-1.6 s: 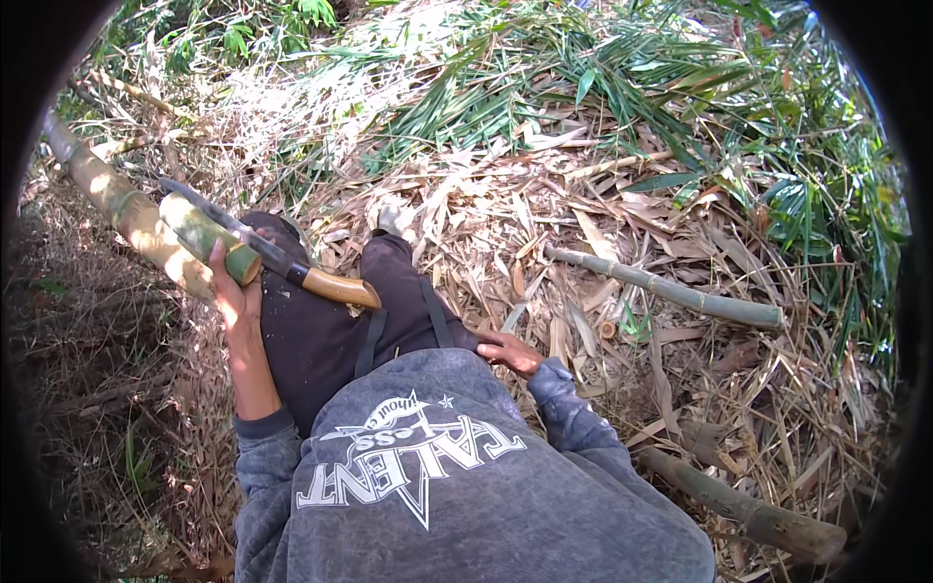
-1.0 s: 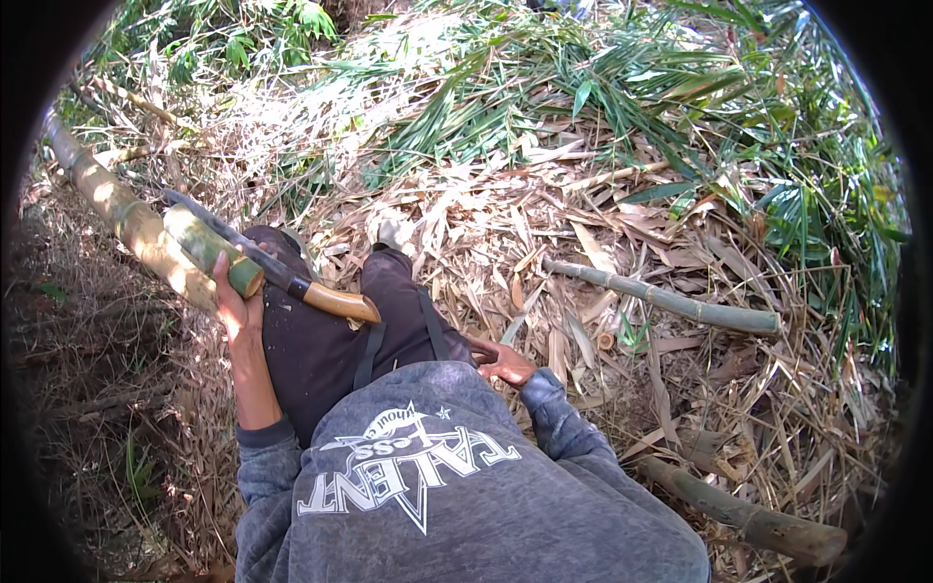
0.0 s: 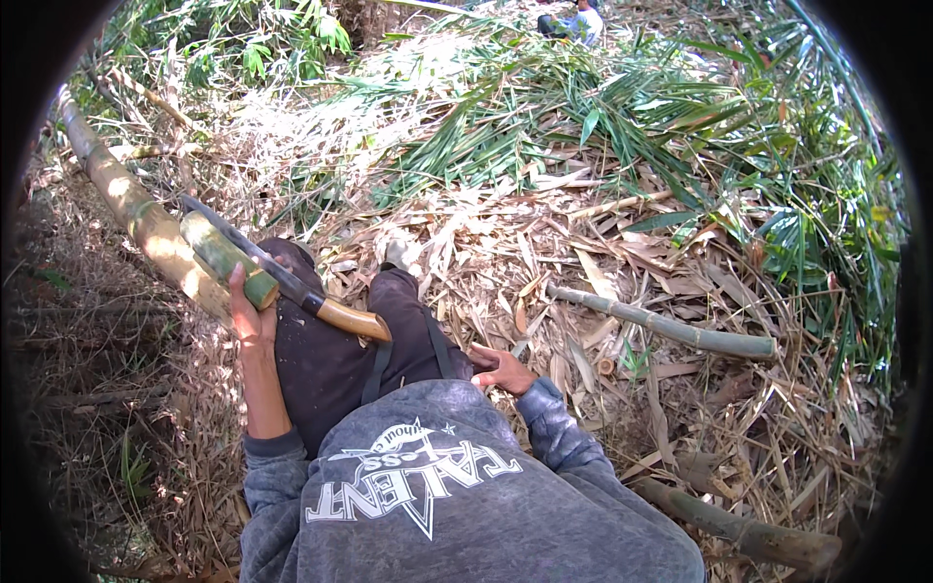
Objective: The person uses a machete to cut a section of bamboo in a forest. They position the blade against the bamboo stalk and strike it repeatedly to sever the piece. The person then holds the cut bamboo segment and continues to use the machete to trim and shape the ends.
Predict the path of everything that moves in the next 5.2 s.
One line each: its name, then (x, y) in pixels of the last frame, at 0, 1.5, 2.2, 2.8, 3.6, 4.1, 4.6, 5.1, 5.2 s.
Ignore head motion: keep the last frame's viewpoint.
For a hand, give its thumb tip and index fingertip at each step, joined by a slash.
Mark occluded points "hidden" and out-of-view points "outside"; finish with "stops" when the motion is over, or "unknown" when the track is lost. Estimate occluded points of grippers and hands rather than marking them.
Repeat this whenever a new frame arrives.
left hand: (239, 264)/(259, 255) (226, 260)/(247, 254) (223, 257)/(242, 252) (227, 253)/(243, 247) stops
right hand: (474, 381)/(474, 346) (466, 387)/(471, 359) (473, 400)/(473, 375) (469, 389)/(470, 362) (598, 352)/(605, 350) (601, 339)/(598, 347) (643, 361)/(634, 362) stops

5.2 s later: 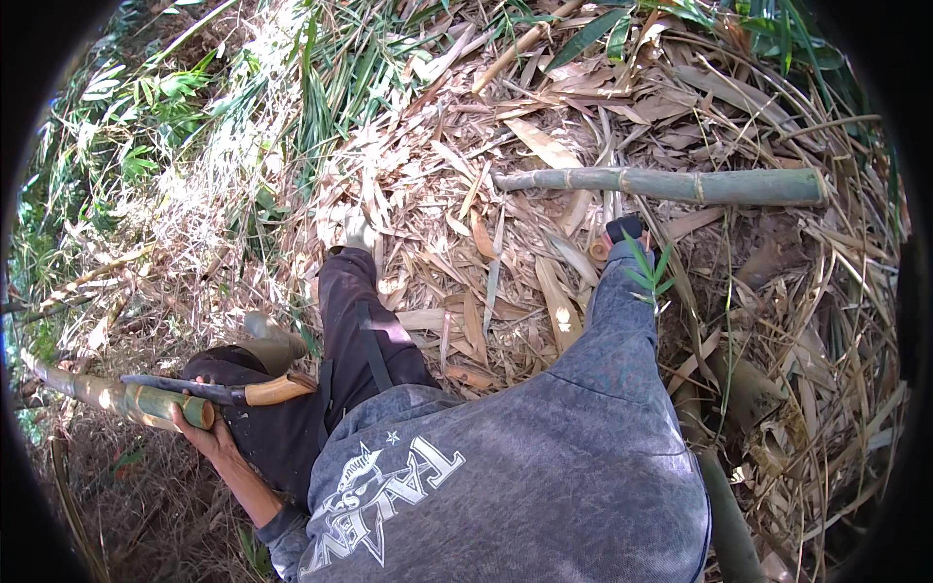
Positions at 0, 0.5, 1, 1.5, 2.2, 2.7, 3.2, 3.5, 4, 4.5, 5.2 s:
short green bamboo segment: (171, 405) (170, 405) (174, 403) (159, 411) (163, 444) (175, 424) (177, 426) (177, 426) stops
machete with wooden handle: (219, 392) (219, 392) (221, 389) (178, 399) (93, 363) (131, 417) (146, 415) (150, 418) (154, 419) (152, 416) (147, 416)
left hand: (173, 405)/(186, 387) (173, 405)/(186, 387) (175, 407)/(188, 385) (176, 419)/(180, 391) (181, 452)/(181, 453) (194, 435)/(188, 444) (187, 436)/(190, 433) (185, 437)/(189, 434) (184, 437)/(188, 434) (188, 432)/(185, 438) (192, 432)/(189, 436)
right hand: (654, 215)/(645, 215) (649, 217)/(642, 218) (565, 271)/(566, 275) (285, 401)/(258, 363) (160, 389)/(158, 381) (152, 400)/(155, 397) (157, 397)/(163, 385) stops

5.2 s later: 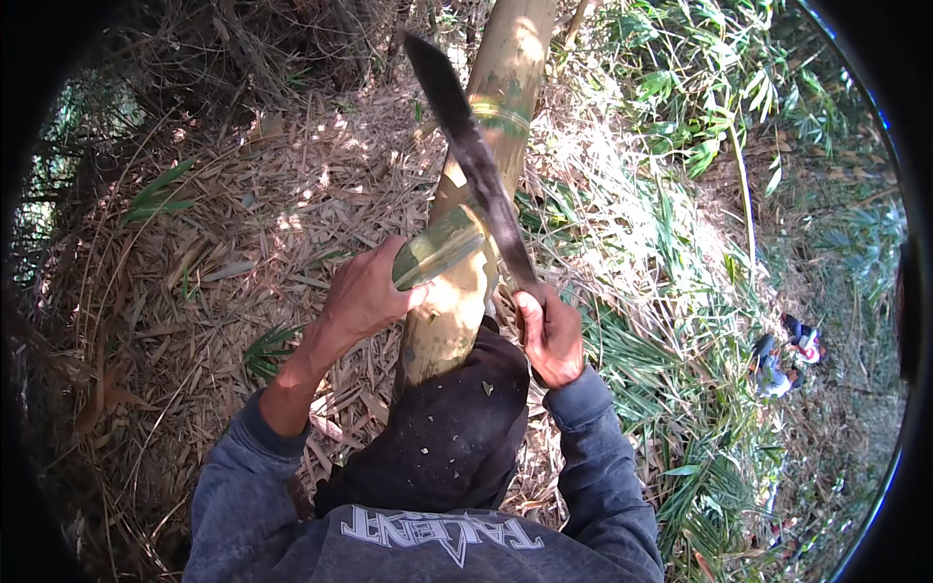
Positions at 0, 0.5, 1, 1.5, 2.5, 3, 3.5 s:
short green bamboo segment: (448, 242) (449, 237) (441, 238) (443, 240) (437, 230) stops
machete with wooden handle: (480, 175) (485, 166) (477, 181) (476, 170) (464, 178) (464, 175) (494, 160)
left hand: (421, 287)/(406, 250) (424, 281)/(408, 238) (420, 279)/(403, 230) (424, 286)/(402, 236) (417, 254)/(410, 238) (424, 278)/(394, 241) (421, 276)/(399, 225)
right hand: (519, 296)/(525, 302) (522, 291)/(530, 292) (525, 295)/(534, 300) (529, 301)/(531, 288) (512, 275)/(523, 285) (518, 295)/(523, 288) (515, 285)/(521, 290)

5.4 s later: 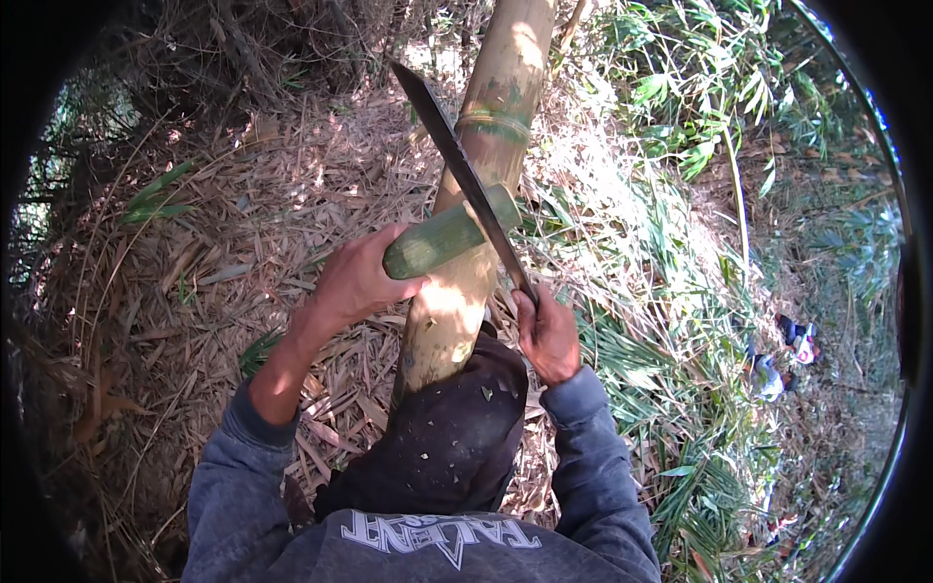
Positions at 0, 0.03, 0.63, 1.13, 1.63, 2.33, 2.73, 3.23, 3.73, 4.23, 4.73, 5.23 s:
short green bamboo segment: (448, 235) (447, 234) (455, 236) (396, 205) (433, 236) (453, 235) (448, 236) (453, 232) (459, 228) (455, 230) (459, 230) (465, 232)
machete with wooden handle: (472, 189) (474, 193) (487, 193) (470, 252) (504, 199) (476, 184) (481, 178) (471, 181) (481, 176) (496, 154) (478, 180) (486, 177)
left hand: (421, 284)/(408, 227) (421, 282)/(407, 225) (428, 281)/(413, 223) (379, 250)/(377, 217) (422, 279)/(408, 233) (429, 283)/(412, 239) (427, 280)/(405, 230) (429, 285)/(418, 230) (433, 280)/(417, 227) (429, 277)/(417, 223) (431, 283)/(426, 223) (433, 285)/(422, 228)
right hand: (516, 296)/(526, 300) (518, 299)/(527, 302) (511, 296)/(521, 298) (475, 287)/(484, 288) (523, 309)/(533, 291) (512, 289)/(520, 289) (521, 299)/(533, 301) (508, 285)/(522, 290) (513, 283)/(526, 288) (526, 299)/(533, 294) (516, 285)/(530, 291) (515, 281)/(527, 287)

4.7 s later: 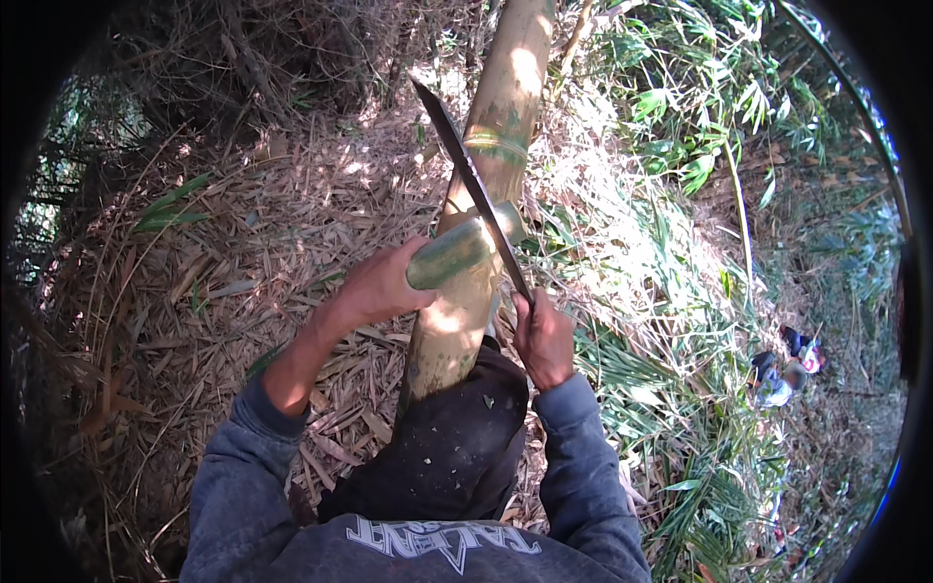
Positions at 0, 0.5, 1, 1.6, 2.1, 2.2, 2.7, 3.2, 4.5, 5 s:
machete with wooden handle: (480, 201) (487, 198) (495, 180) (480, 204) (490, 203) (493, 185) (488, 207) (489, 181) (494, 191) (493, 203)
right hand: (516, 300)/(530, 305) (515, 296)/(527, 302) (524, 303)/(537, 315) (517, 300)/(532, 308) (532, 314)/(547, 327) (528, 310)/(542, 324) (520, 302)/(534, 312) (527, 314)/(539, 316) (532, 305)/(545, 311) (530, 302)/(545, 311)

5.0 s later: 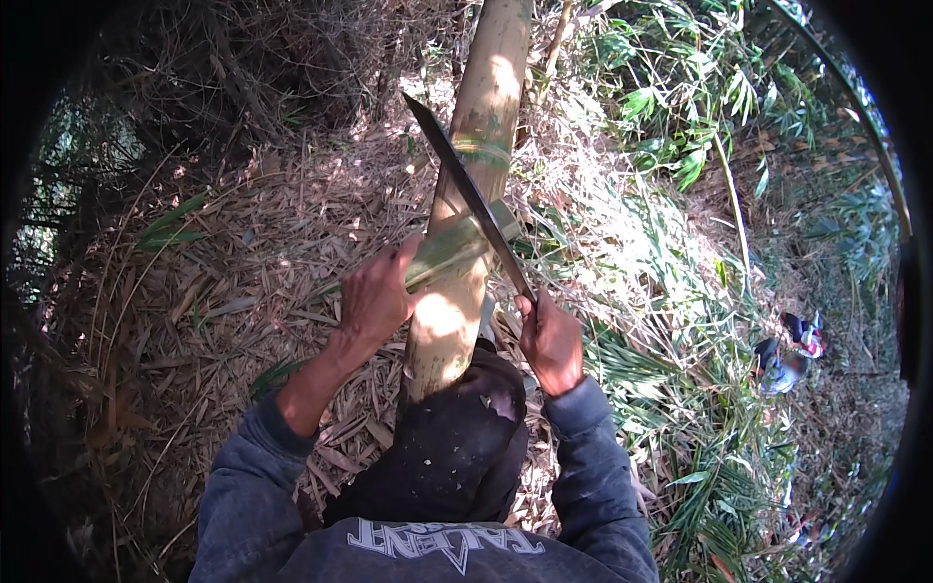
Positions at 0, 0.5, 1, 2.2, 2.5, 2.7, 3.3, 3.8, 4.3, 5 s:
short green bamboo segment: (459, 245) (465, 246) (454, 247) (492, 347) (513, 422) (499, 463) (463, 458) (464, 437) (475, 491) (517, 457)
machete with wooden handle: (478, 207) (482, 208) (484, 213) (640, 292) (635, 398) (623, 418) (596, 450) (583, 473) (599, 487) (633, 457)
left hand: (421, 291)/(415, 237) (417, 289)/(416, 237) (424, 293)/(414, 243) (457, 415)/(478, 371) (484, 451)/(506, 386) (484, 478)/(507, 409) (483, 520)/(509, 451) (494, 500)/(505, 444) (397, 470)/(424, 388) (460, 416)/(453, 400)
right hand: (520, 301)/(535, 309) (517, 300)/(530, 307) (520, 313)/(535, 317) (569, 378)/(576, 351) (527, 490)/(550, 447) (504, 519)/(535, 465) (501, 526)/(532, 481) (503, 517)/(522, 486) (533, 522)/(550, 483) (605, 473)/(591, 465)

